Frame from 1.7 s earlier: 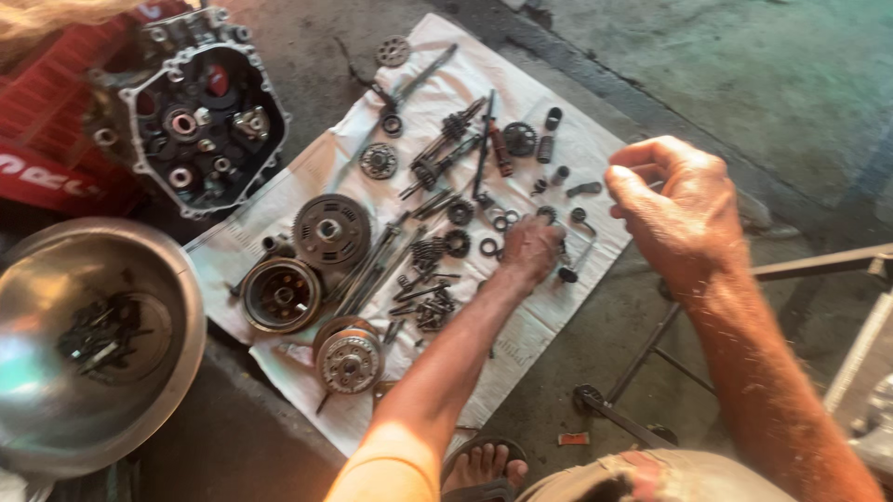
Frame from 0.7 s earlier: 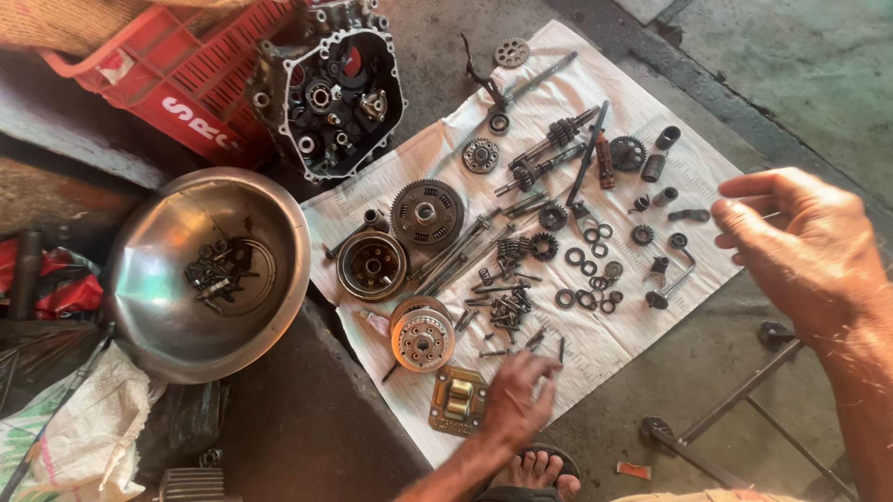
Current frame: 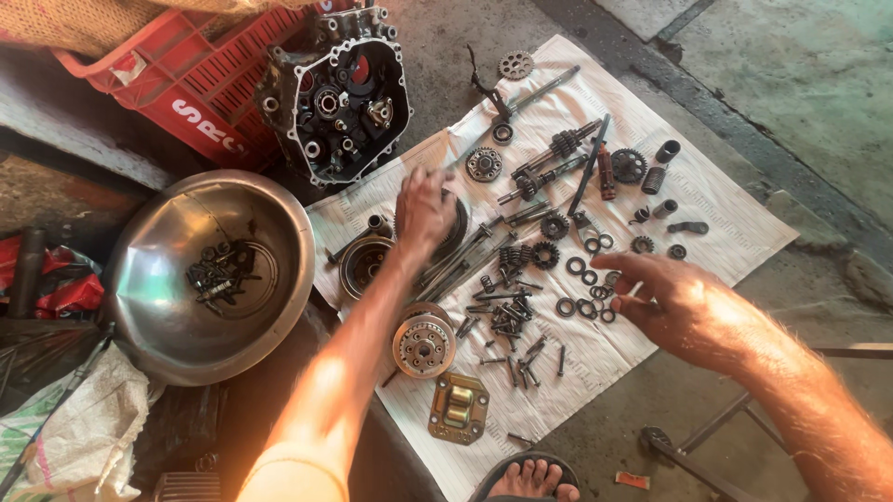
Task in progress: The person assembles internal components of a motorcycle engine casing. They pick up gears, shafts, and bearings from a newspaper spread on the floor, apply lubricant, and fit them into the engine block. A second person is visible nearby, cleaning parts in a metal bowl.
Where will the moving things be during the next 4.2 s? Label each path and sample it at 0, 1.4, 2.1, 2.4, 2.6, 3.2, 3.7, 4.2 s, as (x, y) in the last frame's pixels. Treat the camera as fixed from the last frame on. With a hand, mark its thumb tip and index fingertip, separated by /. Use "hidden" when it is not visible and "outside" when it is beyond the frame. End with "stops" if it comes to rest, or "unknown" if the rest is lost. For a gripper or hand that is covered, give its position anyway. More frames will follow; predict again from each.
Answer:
left hand: (451, 195)/(450, 178) (504, 226)/(513, 217) (496, 311)/(500, 291) (551, 439)/(559, 399) (551, 439)/(556, 403) (528, 307)/(505, 258) (572, 374)/(563, 331) (563, 381)/(551, 331)
right hand: (611, 307)/(599, 259) (618, 307)/(613, 266) (636, 287)/(641, 247) (637, 287)/(655, 254) (640, 289)/(651, 256) (662, 273)/(676, 241) stops

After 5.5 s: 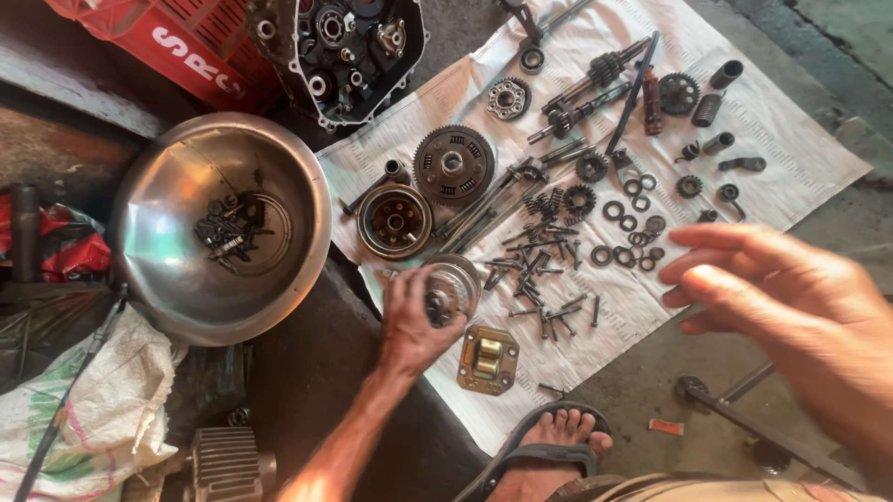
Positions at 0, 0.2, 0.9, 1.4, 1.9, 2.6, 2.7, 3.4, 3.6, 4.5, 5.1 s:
silver clutch hub: (446, 294) (387, 291) (462, 312) stops
large dark clutch basket gear: (453, 163) (453, 163) (453, 163) (453, 163) (457, 161) (448, 148) (442, 138) (438, 130) stops
left hand: (462, 321)/(427, 266) (408, 310)/(361, 267) (477, 340)/(464, 278) (494, 217)/(464, 145) (476, 215)/(464, 117) (473, 198)/(456, 99) (467, 188)/(450, 89) (482, 137)/(431, 51) (457, 198)/(346, 141) (603, 402)/(632, 414) (541, 313)/(540, 261)
right hand: (700, 277)/(675, 243) (592, 305)/(587, 285) (514, 307)/(510, 292) (567, 322)/(561, 308) (580, 321)/(574, 308) (593, 320)/(589, 306) (595, 318)/(592, 304) (678, 280)/(676, 270) (664, 284)/(662, 272) (623, 276)/(618, 267) (560, 307)/(566, 255)

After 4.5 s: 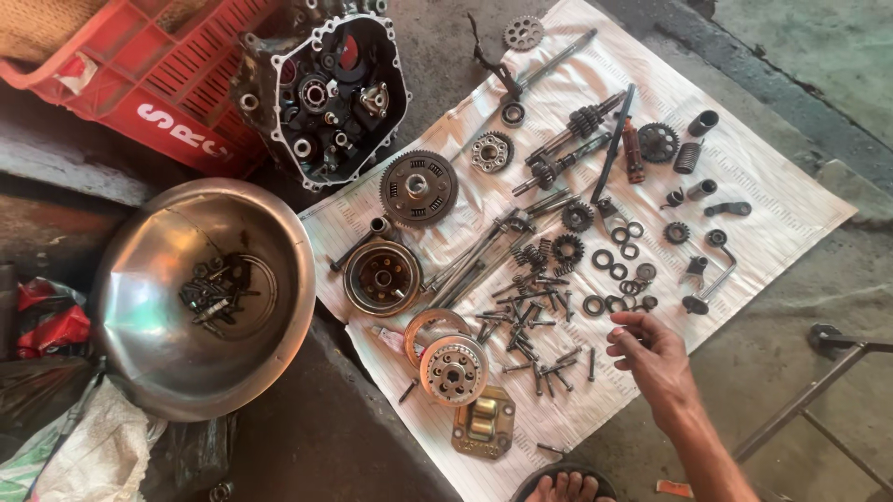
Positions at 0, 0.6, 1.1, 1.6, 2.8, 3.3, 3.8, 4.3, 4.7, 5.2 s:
small black gear: (578, 216) (578, 216) (578, 216) (578, 216) (578, 216) (578, 216) (578, 216) (579, 229) (635, 311) (643, 308)
bunch of loose bolts: (527, 315) (530, 305) (530, 315) (544, 323) (549, 312) stops
left hand: (606, 461)/(637, 478) (533, 373)/(530, 318) (542, 387)/(515, 316) (574, 434)/(553, 357) (481, 296)/(484, 278) (520, 299)/(525, 291) (564, 246)/(550, 218) (605, 238)/(596, 239) (629, 297)/(640, 310) (639, 320)/(629, 318)
right hand: (616, 330)/(611, 319) (554, 364)/(557, 310) (541, 330)/(530, 286) (581, 345)/(585, 302) (617, 369)/(622, 349) (586, 319)/(587, 282) (594, 337)/(589, 290) (620, 305)/(633, 276) (643, 311)/(641, 296) (660, 298)/(644, 315)

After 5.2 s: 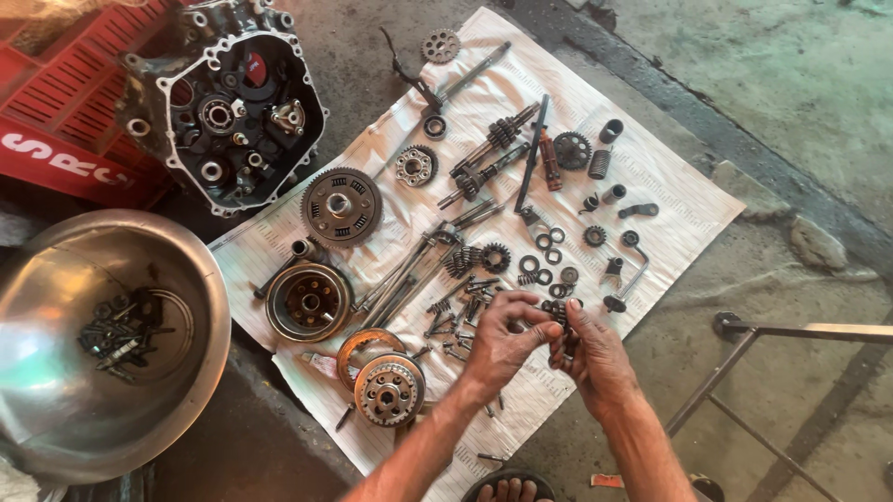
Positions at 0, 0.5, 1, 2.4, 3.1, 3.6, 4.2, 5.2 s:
silver clutch hub: (388, 390) (388, 390) (388, 390) (388, 390) (329, 387) (395, 378) (333, 363) (398, 370)
small black gear: (558, 315) (675, 253) stops
left hand: (556, 327)/(548, 325) (535, 402)/(531, 378) (497, 412)/(520, 388) (425, 418)/(377, 357) (361, 400)/(308, 362) (416, 409)/(383, 347) (373, 362)/(299, 339) (419, 382)/(380, 328)
right hand: (575, 304)/(563, 320) (656, 248)/(686, 253) (659, 254)/(691, 236) (504, 329)/(506, 291) (494, 370)/(494, 342) (487, 380)/(485, 354) (498, 380)/(495, 354) (501, 368)/(502, 341)

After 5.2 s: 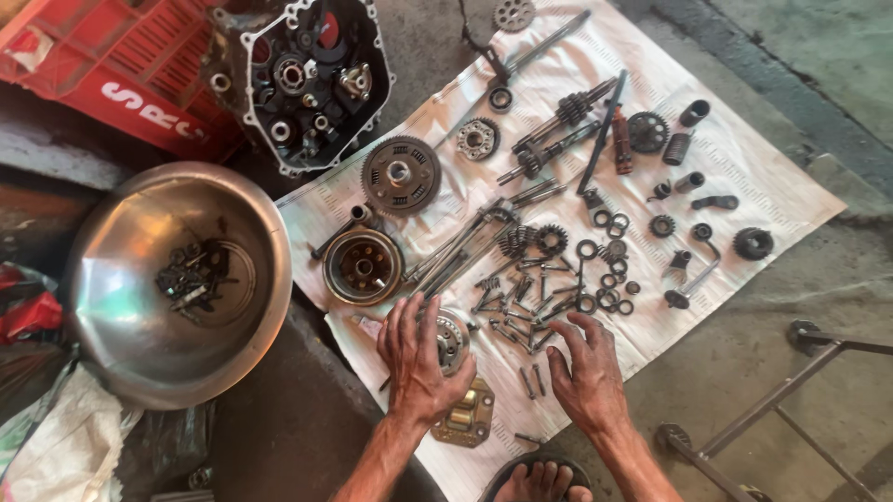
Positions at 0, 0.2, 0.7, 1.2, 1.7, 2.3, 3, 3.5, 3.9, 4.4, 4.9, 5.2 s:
left hand: (465, 356)/(432, 299) (490, 304)/(471, 260) (502, 215)/(499, 195) (475, 176)/(479, 168) (586, 57)/(608, 13) (684, 215)/(691, 209) (694, 215)/(708, 208) (810, 251)/(845, 229) (770, 244)/(794, 228) (511, 164)/(522, 157) (546, 164)/(543, 160) (533, 167)/(529, 157)
right hand: (550, 351)/(554, 324) (559, 347)/(563, 320) (578, 353)/(583, 326) (591, 350)/(598, 323) (794, 340)/(756, 319) (740, 320)/(756, 313) (536, 389)/(531, 376) (632, 421)/(622, 398) (692, 339)/(769, 323) (701, 297)/(741, 291) (717, 323)/(734, 307) (660, 333)/(663, 317)

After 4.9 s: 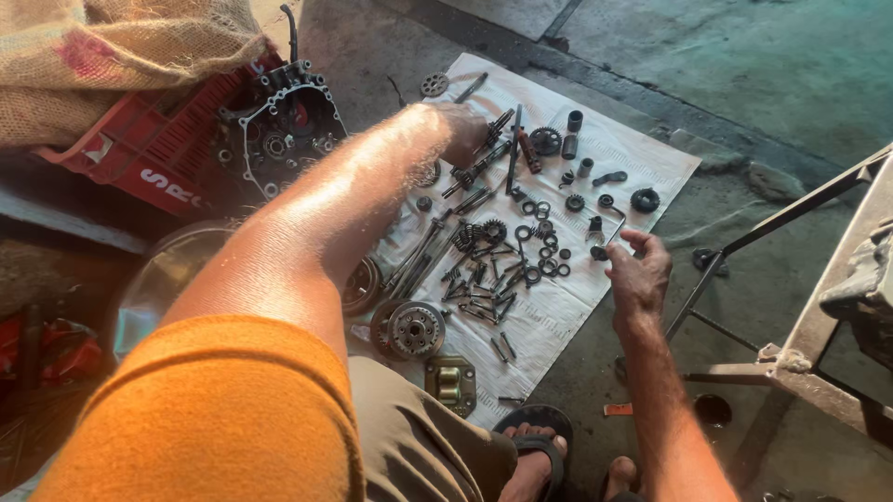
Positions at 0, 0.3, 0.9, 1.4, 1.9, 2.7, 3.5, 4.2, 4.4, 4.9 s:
left hand: (457, 157)/(457, 157) (449, 162)/(447, 158) (461, 155)/(466, 147) (478, 154)/(482, 149) (499, 161)/(515, 156) (520, 185)/(522, 184) (564, 146)/(558, 153) (580, 192)/(571, 193) (554, 173)/(568, 171) (623, 193)/(636, 195)
right hand: (611, 244)/(623, 233) (579, 268)/(581, 259) (515, 389)/(513, 387) (494, 338)/(502, 339) (558, 326)/(563, 319) (556, 301)/(558, 299) (545, 257)/(545, 257) (759, 121)/(733, 98) (603, 253)/(596, 248) (562, 347)/(567, 344)

